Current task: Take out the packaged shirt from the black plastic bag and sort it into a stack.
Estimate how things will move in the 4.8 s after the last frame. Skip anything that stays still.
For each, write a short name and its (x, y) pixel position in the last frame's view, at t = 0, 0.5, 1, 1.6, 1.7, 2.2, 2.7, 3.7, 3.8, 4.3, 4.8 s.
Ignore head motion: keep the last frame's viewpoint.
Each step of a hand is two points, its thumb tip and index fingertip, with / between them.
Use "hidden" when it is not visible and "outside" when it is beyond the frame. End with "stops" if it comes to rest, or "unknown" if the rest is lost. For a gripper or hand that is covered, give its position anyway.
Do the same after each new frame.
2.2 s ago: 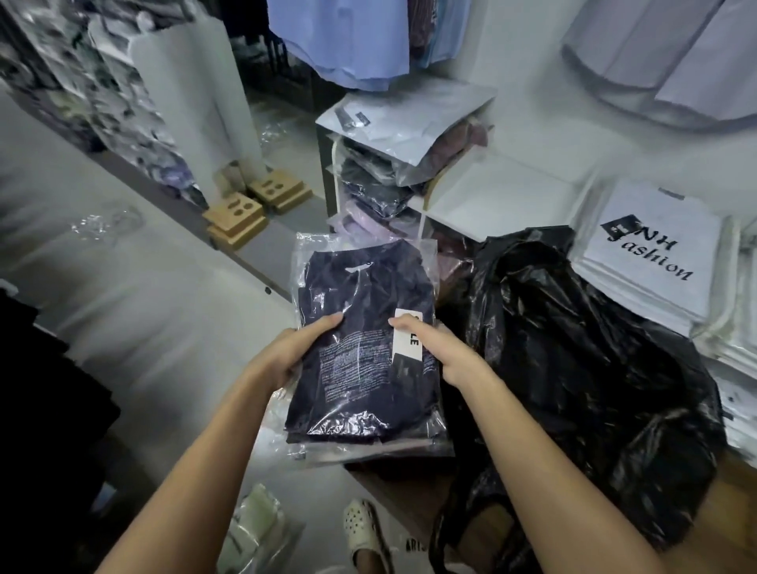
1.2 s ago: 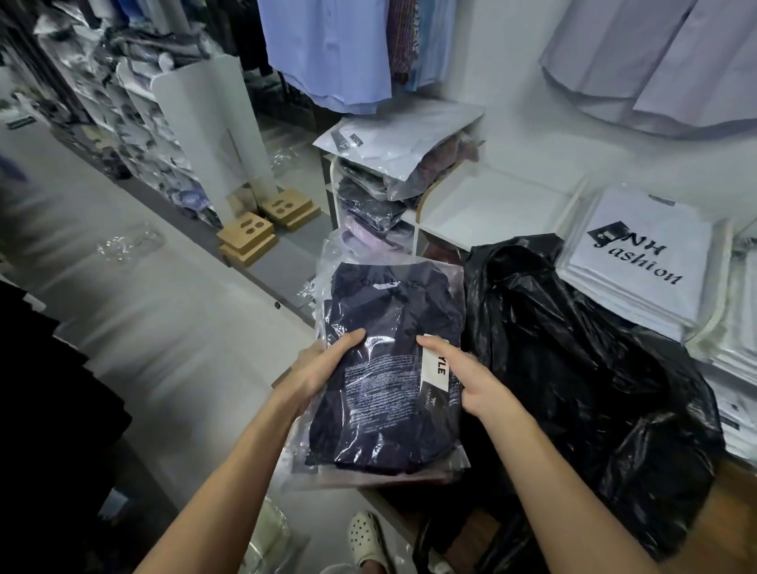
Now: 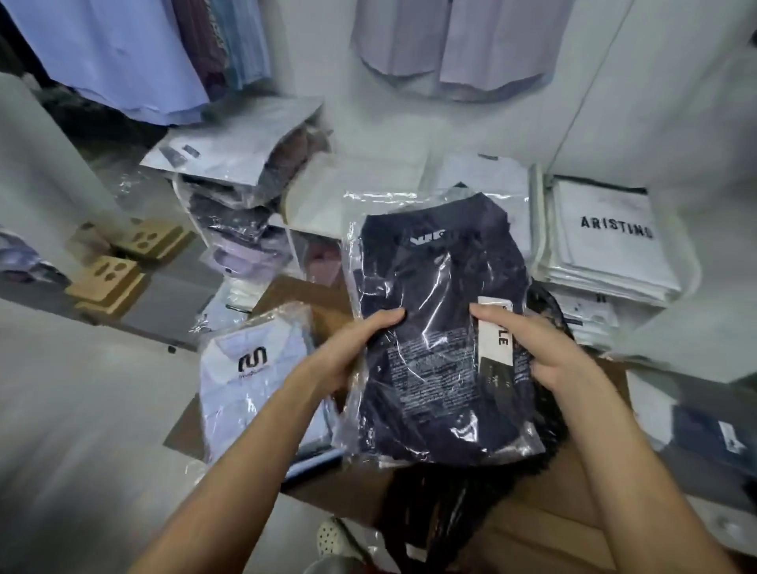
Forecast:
packaged shirt stack with navy top: (440, 331) (466, 381) (459, 343) (451, 323) (445, 293) (362, 155) (360, 179) (340, 213) stops
packaged shirt stack with blue checked top: (260, 396) (260, 396) (260, 396) (260, 396) (260, 396) (260, 396) (260, 396) (280, 413) (283, 408) (267, 346) (311, 154)
left hand: (408, 318)/(414, 330) (453, 344)/(432, 355) (439, 330)/(429, 311) (421, 357)/(404, 333) (413, 292)/(403, 277) (357, 120)/(347, 133) (357, 150)/(330, 148) (246, 372)/(239, 410) (250, 368)/(246, 402) (258, 391)/(252, 373) (286, 165)/(258, 150)
right hand: (469, 314)/(467, 310) (493, 361)/(487, 368) (497, 363)/(504, 335) (484, 385)/(488, 357) (466, 330)/(475, 310) (375, 133)/(413, 136) (372, 163)/(403, 147) (279, 385)/(302, 369) (280, 385)/(303, 363) (313, 359)/(313, 331) (344, 174)/(354, 157)

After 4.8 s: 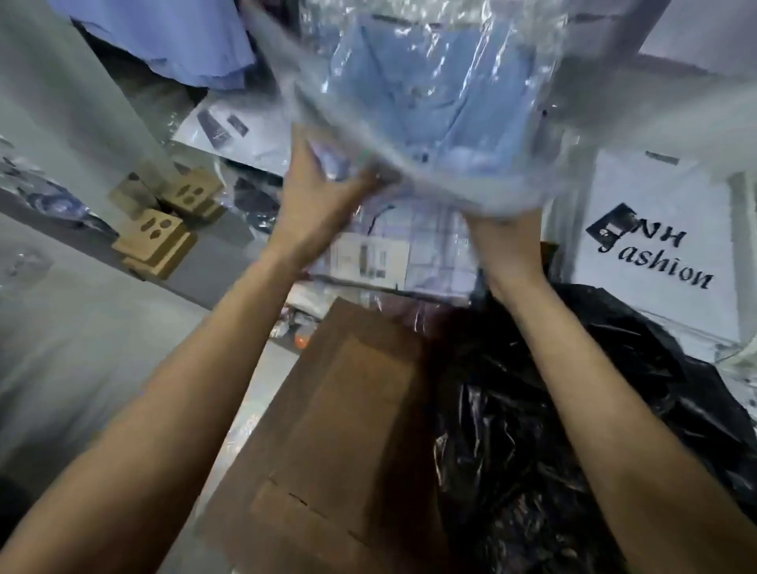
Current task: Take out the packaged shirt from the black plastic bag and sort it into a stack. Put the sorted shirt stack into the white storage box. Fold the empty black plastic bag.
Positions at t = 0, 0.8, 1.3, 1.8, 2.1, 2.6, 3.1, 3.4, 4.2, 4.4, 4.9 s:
packaged shirt stack with blue checked top: (414, 154) (487, 133) (494, 151) stops
black plastic bag: (556, 438) (556, 438) (556, 438) (559, 479) (552, 457) (581, 511) (654, 557) (657, 552) (493, 550) (488, 538) (502, 513)
left hand: (383, 188)/(336, 149) (467, 122)/(441, 101) (534, 204)/(517, 172) (605, 455)/(577, 434) (490, 370)/(479, 381) outside/(605, 562) (557, 358)/(487, 325) (563, 393)/(567, 390) (522, 481)/(490, 407) (473, 438)/(490, 420) (357, 373)/(366, 318)
right hand: (469, 201)/(489, 173) (526, 130)/(542, 155) (608, 176)/(603, 186) (616, 484)/(620, 451) outside/(632, 540) (561, 455)/(559, 436) outside outside outside/(648, 557) outside/(623, 554) (640, 566)/(609, 541)

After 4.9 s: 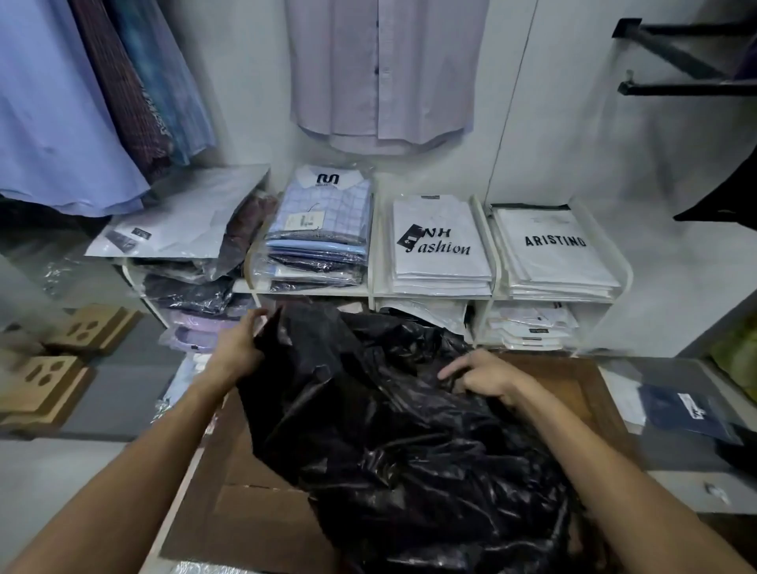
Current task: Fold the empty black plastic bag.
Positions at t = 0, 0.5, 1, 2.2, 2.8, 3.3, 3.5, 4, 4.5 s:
black plastic bag: (408, 438) (415, 401) (325, 390) (353, 311) (365, 304) (398, 305) (417, 299) (448, 276) (463, 286)
left hand: (265, 351)/(263, 317) (228, 265)/(237, 265) (250, 192)/(274, 191) (317, 26)/(364, 37) outside/(296, 6) (462, 13)/(460, 23) outside (320, 179)/(296, 213) (297, 249)/(298, 246)
right hand: (459, 394)/(438, 387) (545, 313)/(524, 311) (496, 330)/(500, 331) (456, 359)/(452, 366) (515, 364)/(503, 360) (481, 184)/(508, 155) (501, 17)/(494, 52) (664, 16)/(618, 48) (687, 69)/(662, 81)

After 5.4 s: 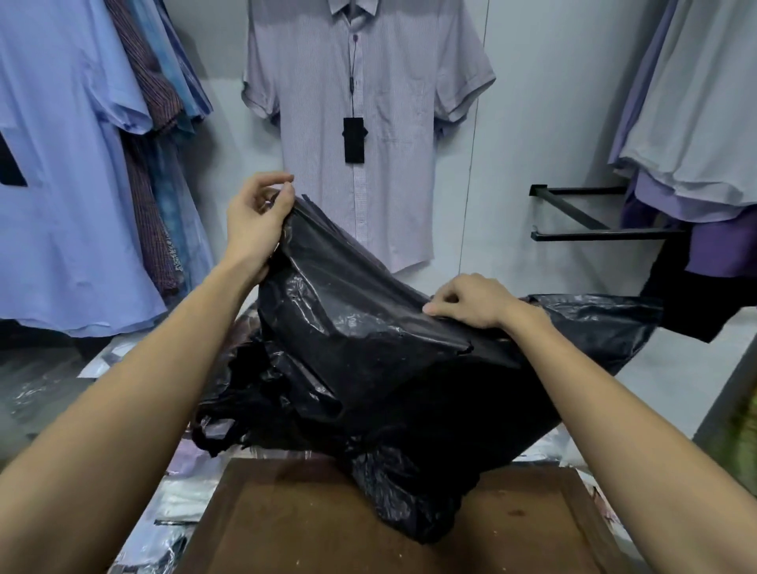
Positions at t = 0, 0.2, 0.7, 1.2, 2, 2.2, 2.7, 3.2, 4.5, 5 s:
black plastic bag: (402, 379) (403, 357) (423, 359) (429, 340) (460, 344) (462, 339) (451, 359) (431, 340) (389, 307) (391, 306)
left hand: (291, 189)/(294, 183) (275, 174)/(291, 194) (348, 216)/(353, 224) (326, 286)/(329, 280) (322, 388)/(329, 379) (320, 377)/(304, 365) (375, 429)/(368, 353) (383, 291)/(368, 250) (183, 137)/(202, 162) (176, 140)/(185, 157)
right hand: (422, 310)/(436, 320) (453, 257)/(456, 272) (452, 254)/(434, 240) (473, 144)/(458, 168) (565, 121)/(557, 131) (566, 121)/(559, 133) (524, 134)/(520, 154) (419, 157)/(425, 173) (626, 173)/(610, 186) (627, 141)/(606, 157)

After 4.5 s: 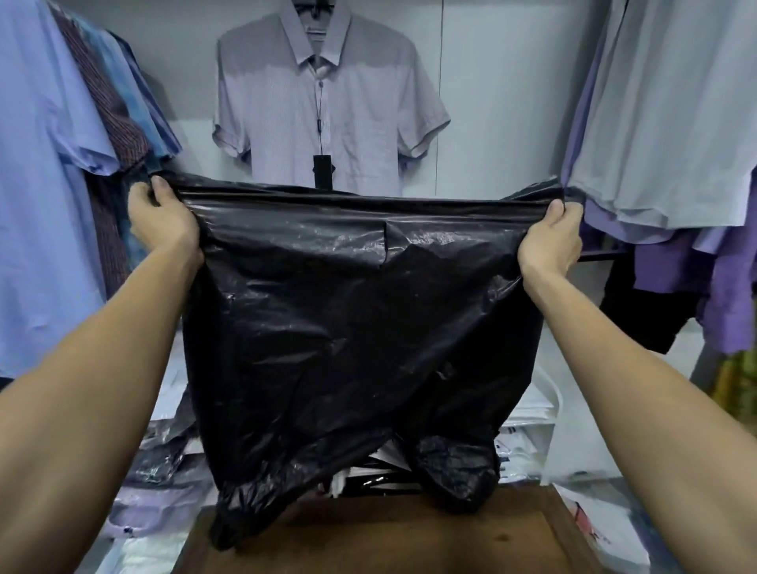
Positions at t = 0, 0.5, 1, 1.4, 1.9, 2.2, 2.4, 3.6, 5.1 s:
black plastic bag: (361, 337) (363, 337) (376, 355) (370, 362) (392, 359) (446, 364) (461, 370) (392, 350) (337, 360)
left hand: (151, 181)/(170, 204) (143, 184)/(152, 199) (202, 187)/(203, 196) (347, 195)/(354, 220) (344, 288)/(371, 260) (373, 275)/(395, 276) (365, 289)/(361, 306) (311, 367)/(323, 349) (418, 191)/(402, 199)
right hand: (567, 206)/(556, 217) (565, 179)/(549, 192) (531, 195)/(530, 214) (432, 205)/(407, 211) (451, 220)/(442, 216) (484, 223)/(467, 209) (495, 225)/(481, 213) (454, 161)/(465, 198) (417, 187)/(436, 185)

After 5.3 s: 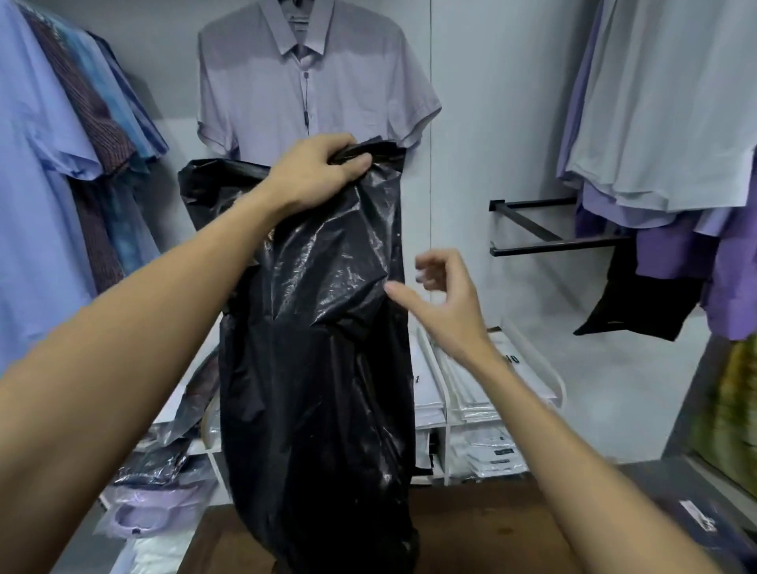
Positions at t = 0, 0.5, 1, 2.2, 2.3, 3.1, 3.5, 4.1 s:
black plastic bag: (319, 355) (314, 348) (302, 360) (251, 333) (246, 344) (259, 377) (245, 349) (260, 348)
left hand: (368, 161)/(352, 173) (348, 141)/(333, 155) (304, 135)/(277, 150) (216, 74)/(236, 103) (197, 75)/(213, 99) (128, 102)/(140, 115) (138, 96)/(137, 104) (187, 85)/(180, 86)
right hand: (390, 288)/(416, 266) (371, 440)/(368, 448) (425, 436)/(413, 434) (347, 426)/(343, 440) (337, 453)/(334, 464) unknown

